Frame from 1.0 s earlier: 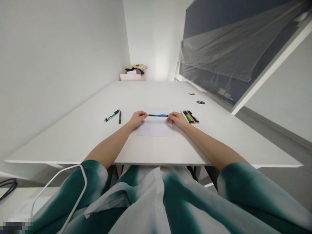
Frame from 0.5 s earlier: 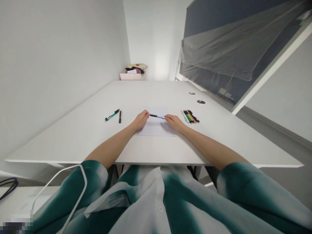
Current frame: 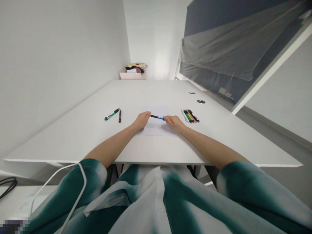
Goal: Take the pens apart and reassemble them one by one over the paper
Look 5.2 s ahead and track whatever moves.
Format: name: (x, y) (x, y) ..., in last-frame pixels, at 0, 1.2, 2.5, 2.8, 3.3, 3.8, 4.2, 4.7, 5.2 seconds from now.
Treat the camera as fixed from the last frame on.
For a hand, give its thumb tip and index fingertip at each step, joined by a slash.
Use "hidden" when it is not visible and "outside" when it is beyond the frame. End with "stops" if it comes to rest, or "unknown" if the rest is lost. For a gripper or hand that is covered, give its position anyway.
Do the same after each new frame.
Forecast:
blue pen with black grip: (160, 118) (162, 119) (162, 120) (163, 120) (163, 119) (163, 119) (164, 118) (170, 115) (163, 118)
left hand: (150, 112)/(148, 119) (152, 115)/(151, 121) (154, 116)/(153, 121) (154, 119)/(155, 119) (155, 119)/(156, 118) (154, 119)/(156, 119) (151, 117)/(153, 118) (147, 115)/(148, 115) (149, 117)/(150, 118)
right hand: (163, 117)/(165, 124) (162, 120)/(161, 122) (162, 120)/(161, 122) (162, 120)/(162, 122) (163, 120)/(162, 122) (163, 121)/(162, 122) (165, 120)/(161, 120) (172, 117)/(168, 116) (166, 119)/(162, 118)

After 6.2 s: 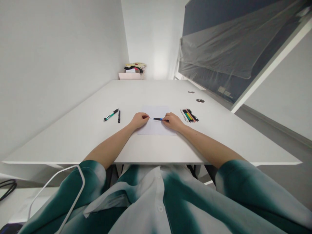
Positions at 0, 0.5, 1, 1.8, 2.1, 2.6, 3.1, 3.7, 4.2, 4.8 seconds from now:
thin ink refill: (155, 120) (158, 121) stops
left hand: (148, 118)/(150, 119) (155, 122)/(157, 122) (150, 122)/(150, 122) (140, 117)/(142, 115) (140, 117)/(142, 115) (140, 117)/(142, 115) (140, 117)/(142, 115) (139, 117)/(141, 115) (154, 121)/(154, 122) (156, 124)/(156, 124)
right hand: (163, 121)/(161, 122) (158, 122)/(157, 123) (159, 124)/(158, 125) (172, 117)/(168, 117) (172, 117)/(168, 117) (172, 117)/(168, 117) (172, 117)/(168, 117) (171, 116)/(168, 116) (165, 118)/(163, 118) (160, 122)/(158, 122)

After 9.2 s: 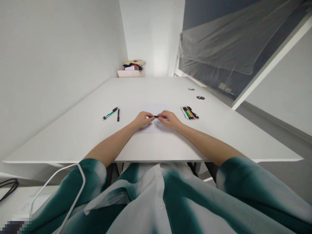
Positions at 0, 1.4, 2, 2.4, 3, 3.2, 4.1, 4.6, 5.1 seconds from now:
blue pen with black grip: (160, 117) (166, 115) (161, 116) stops
left hand: (154, 119)/(154, 120) (145, 116)/(145, 117) (150, 118)/(150, 119) (153, 117)/(153, 117) (154, 119)/(153, 118) (154, 119)/(153, 118) (153, 119)/(153, 118) (153, 119)/(153, 118) (152, 117)/(152, 120)
right hand: (159, 118)/(157, 118) (168, 115)/(166, 115) (163, 117)/(160, 117) stops

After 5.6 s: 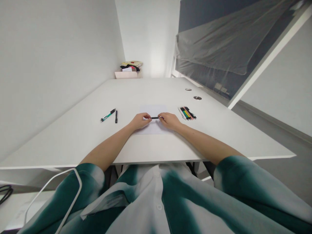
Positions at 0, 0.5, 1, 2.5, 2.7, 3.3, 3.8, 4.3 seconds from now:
blue pen with black grip: (158, 118) (158, 118) (158, 118) (157, 116) (158, 113) (161, 111) (171, 111) (172, 111)
right hand: (159, 118)/(157, 118) (160, 120)/(159, 118) (159, 119)/(157, 119) (162, 114)/(162, 115) (167, 104)/(162, 110) (169, 100)/(162, 109) (162, 112)/(162, 114) (165, 116)/(166, 118)

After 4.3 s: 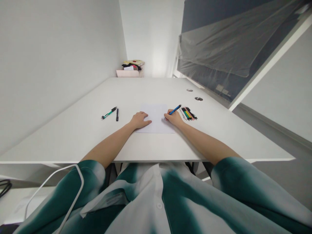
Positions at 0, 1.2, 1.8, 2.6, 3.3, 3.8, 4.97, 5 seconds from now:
blue pen with black grip: (174, 110) (172, 112) (161, 112) (157, 118) (155, 121) (170, 113) (181, 111) (181, 112)
left hand: (151, 121)/(148, 117) (153, 120)/(153, 115) (151, 118)/(153, 119) (148, 116)/(149, 116) (147, 115)/(149, 117) (147, 116)/(147, 106) (147, 116)/(148, 112) (147, 116)/(148, 112)
right hand: (166, 116)/(167, 118) (160, 113)/(164, 116) (169, 102)/(160, 111) (160, 119)/(156, 118) (156, 123)/(152, 121) (169, 114)/(167, 112) (182, 115)/(179, 112) (182, 114)/(179, 112)

